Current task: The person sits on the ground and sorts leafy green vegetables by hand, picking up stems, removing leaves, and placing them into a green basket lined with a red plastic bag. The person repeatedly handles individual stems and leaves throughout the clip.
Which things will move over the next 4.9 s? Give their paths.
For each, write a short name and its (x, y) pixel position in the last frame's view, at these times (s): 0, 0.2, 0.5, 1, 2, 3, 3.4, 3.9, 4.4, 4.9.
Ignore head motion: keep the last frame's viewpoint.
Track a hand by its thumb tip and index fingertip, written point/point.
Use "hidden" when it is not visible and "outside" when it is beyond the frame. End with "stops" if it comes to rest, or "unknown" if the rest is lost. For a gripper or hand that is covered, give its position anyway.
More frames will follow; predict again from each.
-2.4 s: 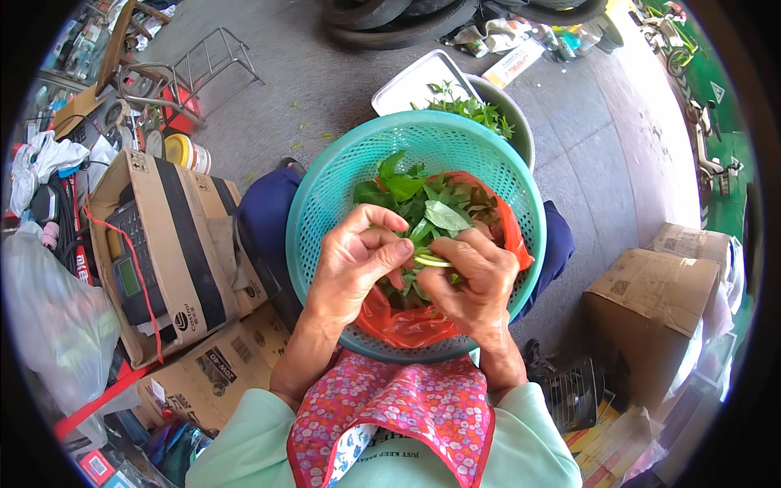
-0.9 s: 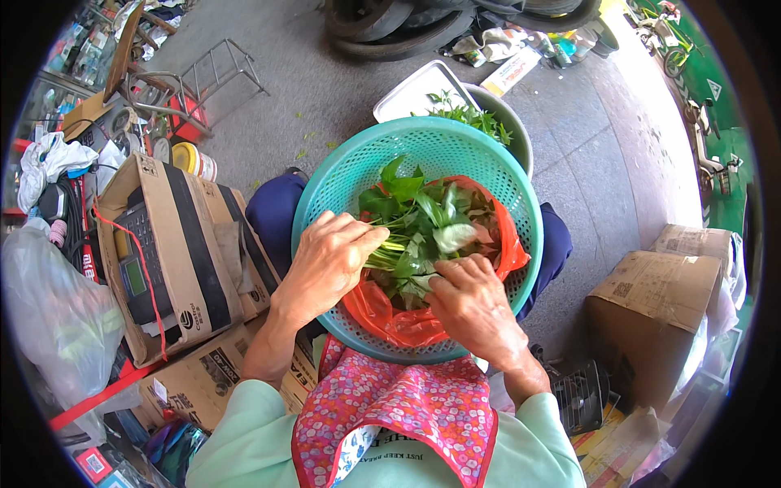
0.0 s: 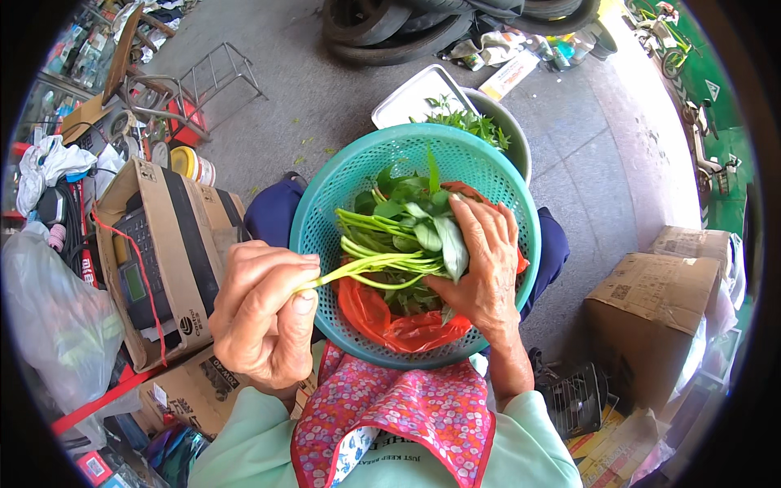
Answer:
leafy green stem: (384, 262) (399, 238) (353, 233) (325, 199) (388, 224) (416, 337) (405, 306) (425, 322) (432, 310) (434, 292)
left hand: (325, 276)/(322, 260) (356, 250)/(360, 240) (265, 266)/(266, 235) (196, 219)/(204, 197) (251, 238)/(271, 213) (417, 326)/(400, 309) (408, 295)/(397, 283) (406, 279)/(401, 286) (388, 260)/(396, 272) (389, 247)/(387, 263)
right hand: (429, 271)/(449, 199) (444, 254)/(455, 212) (476, 269)/(486, 249) (442, 274)/(443, 246) (444, 254)/(450, 214) (422, 327)/(425, 297) (408, 304)/(414, 276) (416, 296)/(417, 278) (552, 244)/(549, 227) (646, 301)/(640, 288)

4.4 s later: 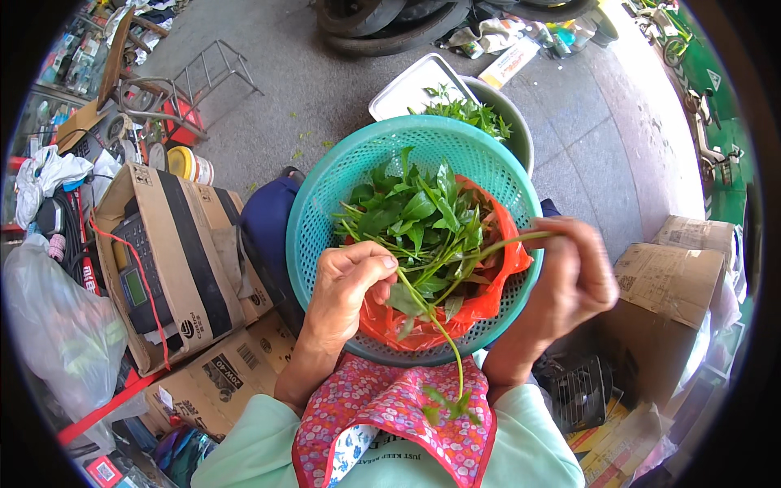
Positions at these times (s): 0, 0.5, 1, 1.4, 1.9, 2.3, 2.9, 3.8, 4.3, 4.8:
leafy green stem: (433, 311) (436, 291) (429, 310) (430, 311) (582, 218) hidden hidden hidden hidden hidden
leafy green stem: hidden hidden hidden hidden hidden hidden (433, 244) (433, 322) (437, 337) (427, 301)
left hand: (388, 259)/(397, 270) (389, 245)/(387, 261) (400, 268)/(395, 274) (411, 285)/(402, 290) (344, 243)/(355, 255) (277, 175)/(274, 156) (365, 241)/(367, 220) (430, 297)/(435, 273) (410, 254)/(413, 244) (407, 247)/(400, 240)
right hand: (558, 244)/(555, 226) (653, 305)/(647, 292) (411, 295)/(416, 287) (415, 301)/(420, 290) (631, 236)/(645, 223) (503, 164)/(504, 147) (466, 260)/(459, 239) (436, 299)/(436, 275) (466, 256)/(462, 243) (503, 273)/(499, 258)

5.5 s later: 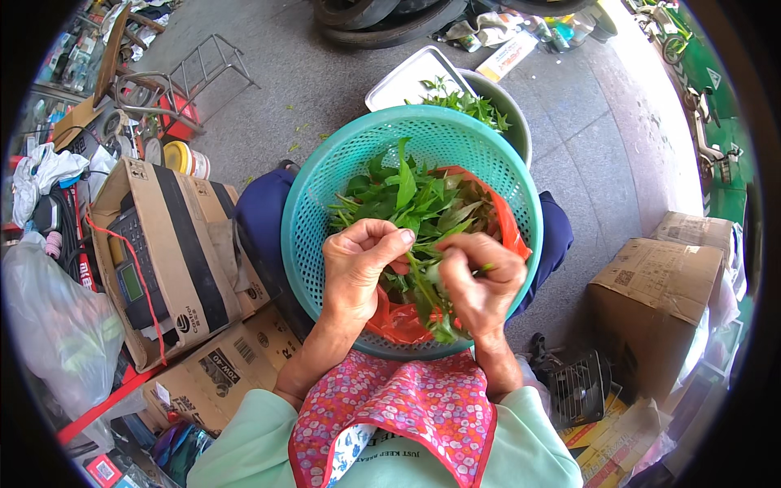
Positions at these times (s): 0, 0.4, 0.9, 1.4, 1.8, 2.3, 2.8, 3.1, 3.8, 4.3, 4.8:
leafy green stem: (427, 283) (425, 270) (444, 244) (553, 143) hidden hidden hidden hidden hidden hidden hidden
leafy green stem: hidden hidden hidden hidden hidden (390, 248) (402, 258) (353, 220) (419, 279) (428, 329) (421, 328)
left hand: (405, 232)/(397, 234) (397, 226)/(389, 228) (408, 244)/(410, 236) (298, 167)/(300, 155) (319, 182)/(317, 172) (349, 252)/(345, 244) (332, 248)/(355, 242) (225, 267)/(259, 232) (414, 280)/(404, 247) (409, 269)/(409, 239) (397, 231)/(392, 233)
right hand: (455, 251)/(450, 245) (467, 265)/(471, 257) (444, 253)/(455, 240) (582, 107)/(582, 97) (503, 120)/(505, 102) (455, 238)/(454, 222) (415, 292)/(427, 211) (431, 265)/(424, 224) (407, 276)/(412, 243) (403, 281)/(403, 252) (409, 251)/(409, 236)

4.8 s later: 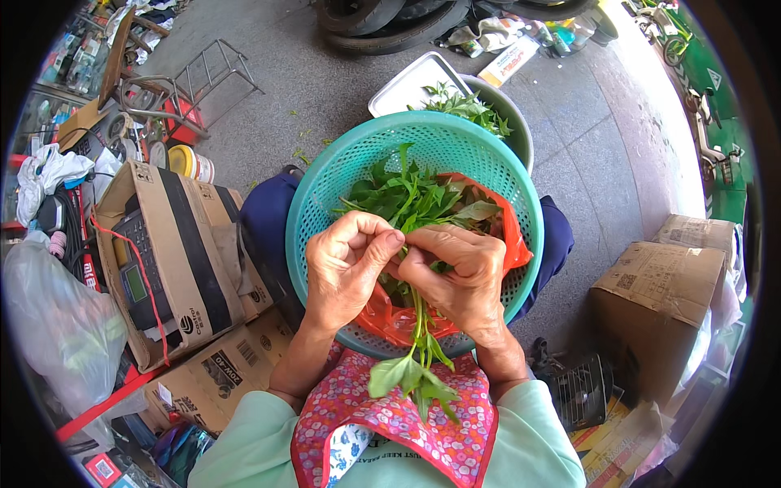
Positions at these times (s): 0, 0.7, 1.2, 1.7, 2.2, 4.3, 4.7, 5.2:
leafy green stem: (421, 329) (429, 303) (422, 289) (431, 282) (436, 277) (460, 255) (461, 228) (443, 221)
left hand: (397, 235)/(393, 237) (388, 236)/(380, 236) (408, 273)/(405, 263) (394, 245)/(395, 257) (397, 259)/(396, 264) (291, 164)/(288, 140) (287, 157)/(273, 146) (399, 247)/(398, 239)
right hand: (409, 254)/(409, 239) (498, 281)/(500, 260) (411, 296)/(417, 295) (637, 272)/(627, 259) (426, 294)/(426, 287) (463, 280)/(459, 280) (462, 237)/(450, 233) (459, 235)/(452, 231)

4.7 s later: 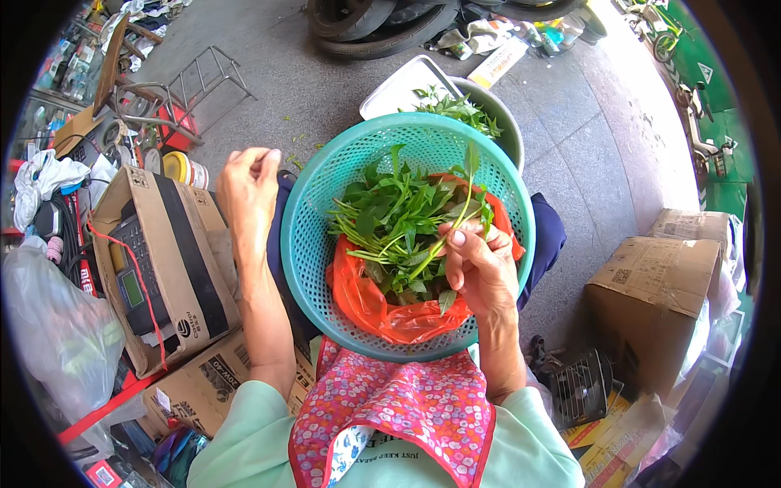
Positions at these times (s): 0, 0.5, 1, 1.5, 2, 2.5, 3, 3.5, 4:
leafy green stem: (454, 226) (436, 219) (442, 271) (532, 184) hidden hidden hidden hidden hidden
leafy green stem: hidden hidden hidden hidden hidden (409, 229) (426, 239) (425, 254) (426, 264)
left hand: (281, 160)/(268, 149) (393, 246)/(393, 237) (395, 278)/(384, 262) (339, 228)/(325, 214) (288, 188)/(286, 181) (384, 248)/(380, 228) (372, 229)/(376, 220) (415, 248)/(410, 245) (425, 249)/(419, 253)
right hand: (454, 234)/(443, 231) (452, 232)/(445, 229) (417, 295)/(411, 267) (546, 162)/(547, 144) (415, 253)/(412, 245) (429, 224)/(420, 215) (454, 260)/(462, 252) (438, 254)/(438, 236) (429, 263)/(435, 254)

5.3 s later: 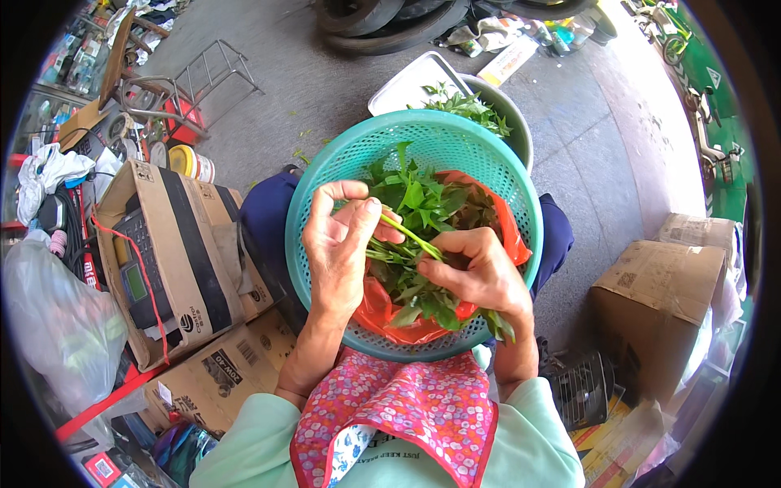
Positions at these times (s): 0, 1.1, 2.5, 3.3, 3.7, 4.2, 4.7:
leafy green stem: (433, 256) (430, 209) (408, 271) (424, 251) (561, 139) hidden hidden
left hand: (370, 202)/(376, 199) (353, 215)/(344, 222) (373, 233)/(382, 244) (399, 255)/(407, 263) (297, 222)/(305, 217) (283, 162)/(279, 151) (402, 248)/(404, 226)
right hand: (423, 270)/(431, 265) (401, 257)/(400, 226) (618, 224)/(605, 220) (432, 265)/(433, 259) (580, 104)/(579, 93) (461, 178)/(463, 170) (433, 253)/(434, 242)

